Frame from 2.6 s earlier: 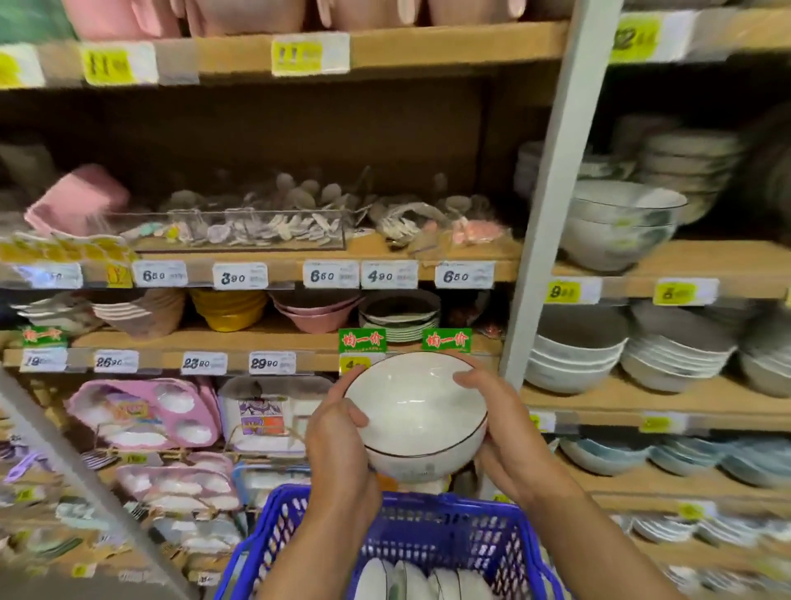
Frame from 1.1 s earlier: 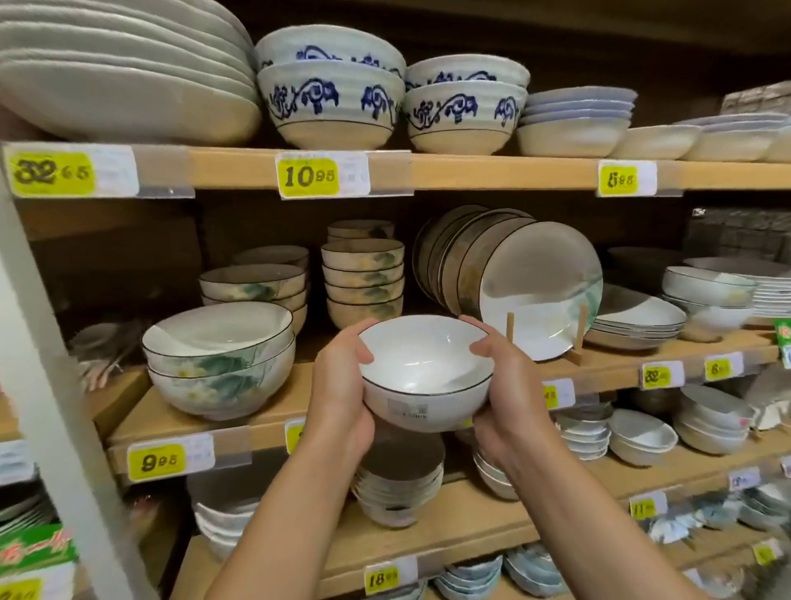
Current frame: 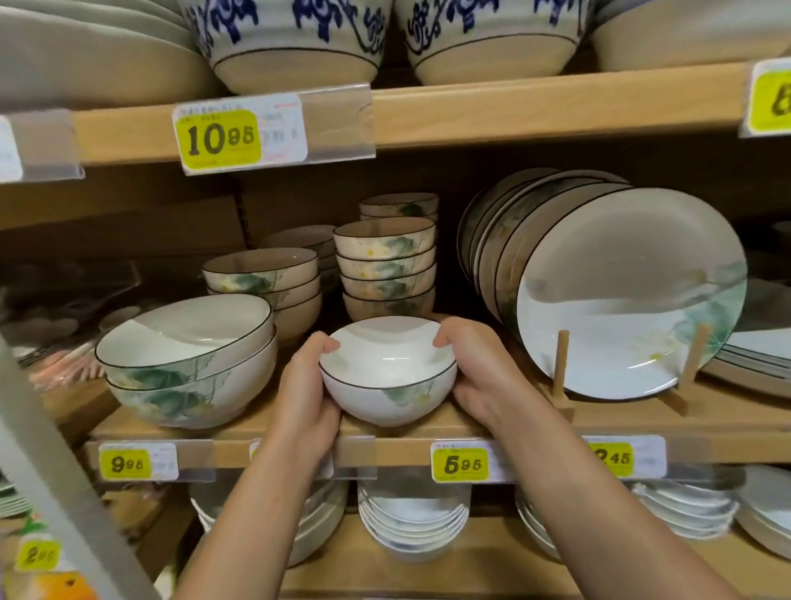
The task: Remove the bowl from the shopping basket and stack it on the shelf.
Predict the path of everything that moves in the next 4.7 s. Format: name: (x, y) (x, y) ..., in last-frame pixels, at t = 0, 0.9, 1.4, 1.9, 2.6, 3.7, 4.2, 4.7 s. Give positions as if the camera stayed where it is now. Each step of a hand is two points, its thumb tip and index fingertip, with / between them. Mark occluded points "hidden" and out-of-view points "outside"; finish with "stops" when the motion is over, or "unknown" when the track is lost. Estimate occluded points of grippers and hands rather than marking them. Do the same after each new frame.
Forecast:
white bowl with green lotus print: (388, 369) (384, 364) (381, 366) (376, 292) (387, 204) (383, 219) stops
left hand: (342, 356)/(360, 339) (363, 361)/(329, 331) (322, 335)/(339, 335) (317, 283)/(319, 270) (327, 174)/(336, 167) (337, 209)/(325, 202) (318, 285)/(348, 272) (163, 571)/(224, 539)
right hand: (437, 351)/(417, 336) (428, 343)/(422, 325) (431, 325)/(411, 317) (426, 256)/(415, 254) (431, 152)/(426, 144) (437, 181)/(436, 188) (463, 269)/(446, 265) (388, 525)/(356, 525)

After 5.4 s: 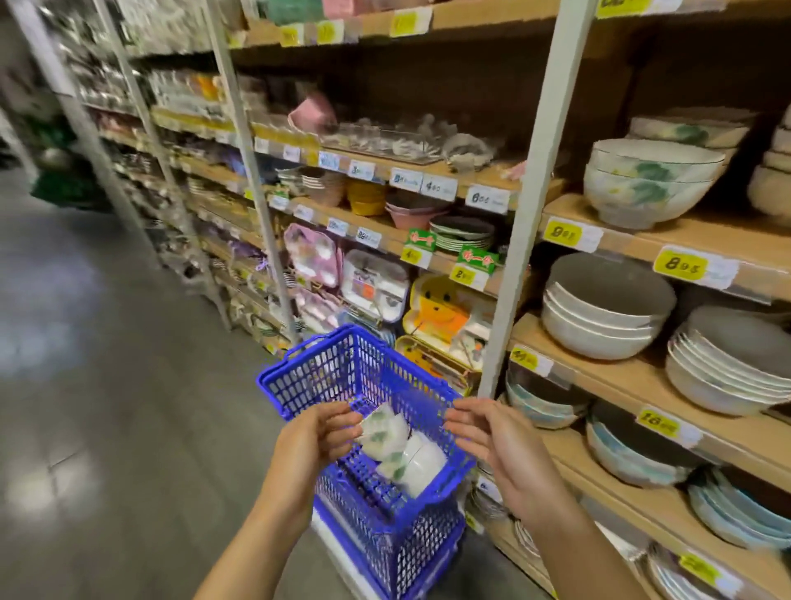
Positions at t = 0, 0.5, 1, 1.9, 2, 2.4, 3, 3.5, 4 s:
white bowl with green lotus print: (376, 427) (376, 427) (376, 427) (364, 430) (363, 426) (366, 378) (379, 293) (453, 320) (658, 430)
left hand: (330, 415)/(352, 411) (212, 402)/(232, 402) (285, 350)/(290, 354) (349, 402)/(351, 409) (348, 402)/(348, 404) (351, 348)/(358, 353) (350, 256)/(362, 247) (412, 267)/(426, 254) (588, 334)/(623, 326)
right hand: (466, 405)/(450, 407) (368, 408)/(359, 413) (376, 400)/(373, 405) unknown

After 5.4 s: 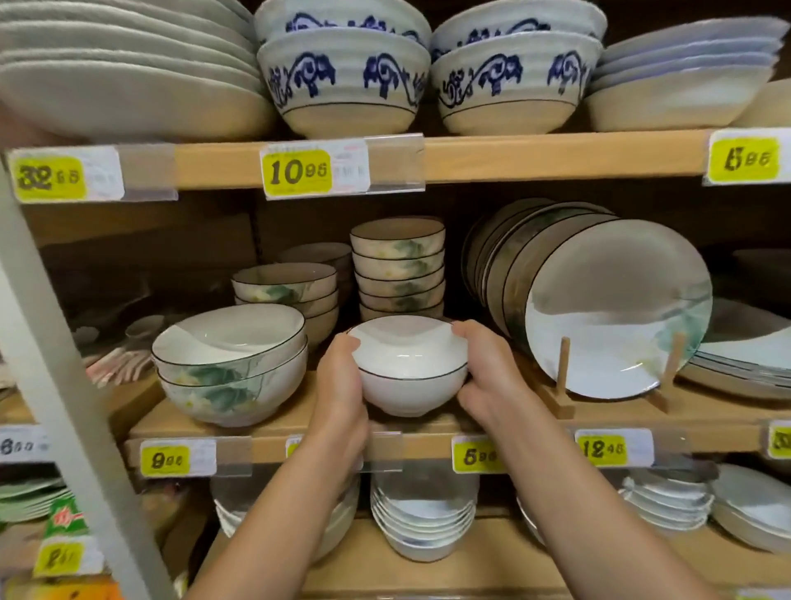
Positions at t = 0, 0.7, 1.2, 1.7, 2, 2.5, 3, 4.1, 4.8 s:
left hand: (357, 345)/(375, 332) (361, 346)/(380, 338) (379, 353)/(351, 324) (390, 352)/(351, 332) (368, 358)/(382, 338) (357, 343)/(364, 329) (345, 340)/(350, 332) outside outside
right hand: (450, 335)/(436, 329) (438, 339)/(425, 333) (443, 337)/(425, 335) (440, 342)/(424, 333) (440, 334)/(427, 328) (443, 315)/(432, 323) (458, 314)/(439, 322) outside outside

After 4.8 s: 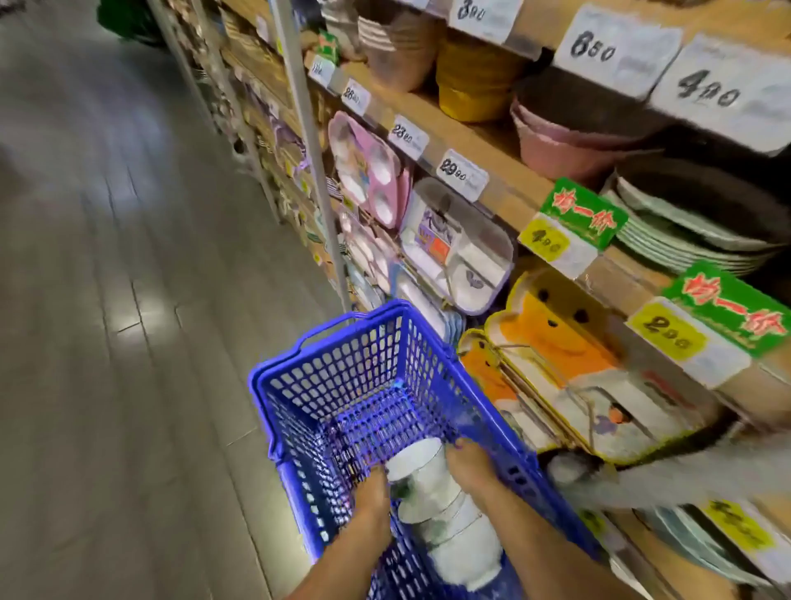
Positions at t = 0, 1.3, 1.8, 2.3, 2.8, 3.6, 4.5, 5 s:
white bowl with green lotus print: (417, 464) (414, 400) outside hidden hidden hidden hidden hidden
left hand: (384, 464)/(396, 477) (366, 398)/(389, 376) outside unknown
right hand: (447, 448)/(446, 456) (457, 395)/(450, 373) outside unknown

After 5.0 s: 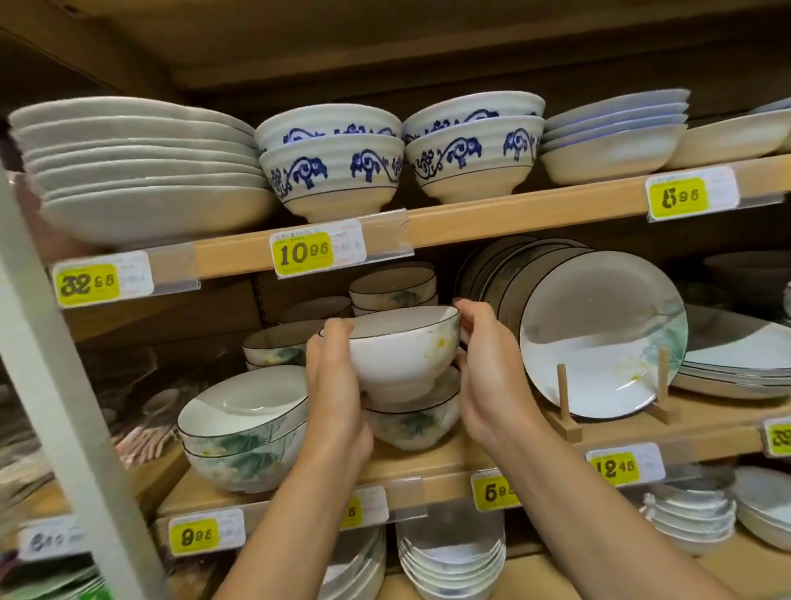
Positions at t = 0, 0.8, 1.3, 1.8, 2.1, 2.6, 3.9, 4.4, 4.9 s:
white bowl with green lotus print: (398, 350) (398, 349) (409, 380) (409, 380) (397, 379) (397, 379) hidden hidden hidden
left hand: (352, 315)/(358, 321) (328, 315)/(356, 317) (346, 354)/(367, 356) (352, 350)/(346, 338) (305, 416)/(327, 380) outside outside outside outside
right hand: (455, 305)/(427, 312) (450, 309)/(425, 317) (453, 353)/(427, 359) (457, 335)/(447, 338) (446, 369)/(419, 346) outside outside outside outside

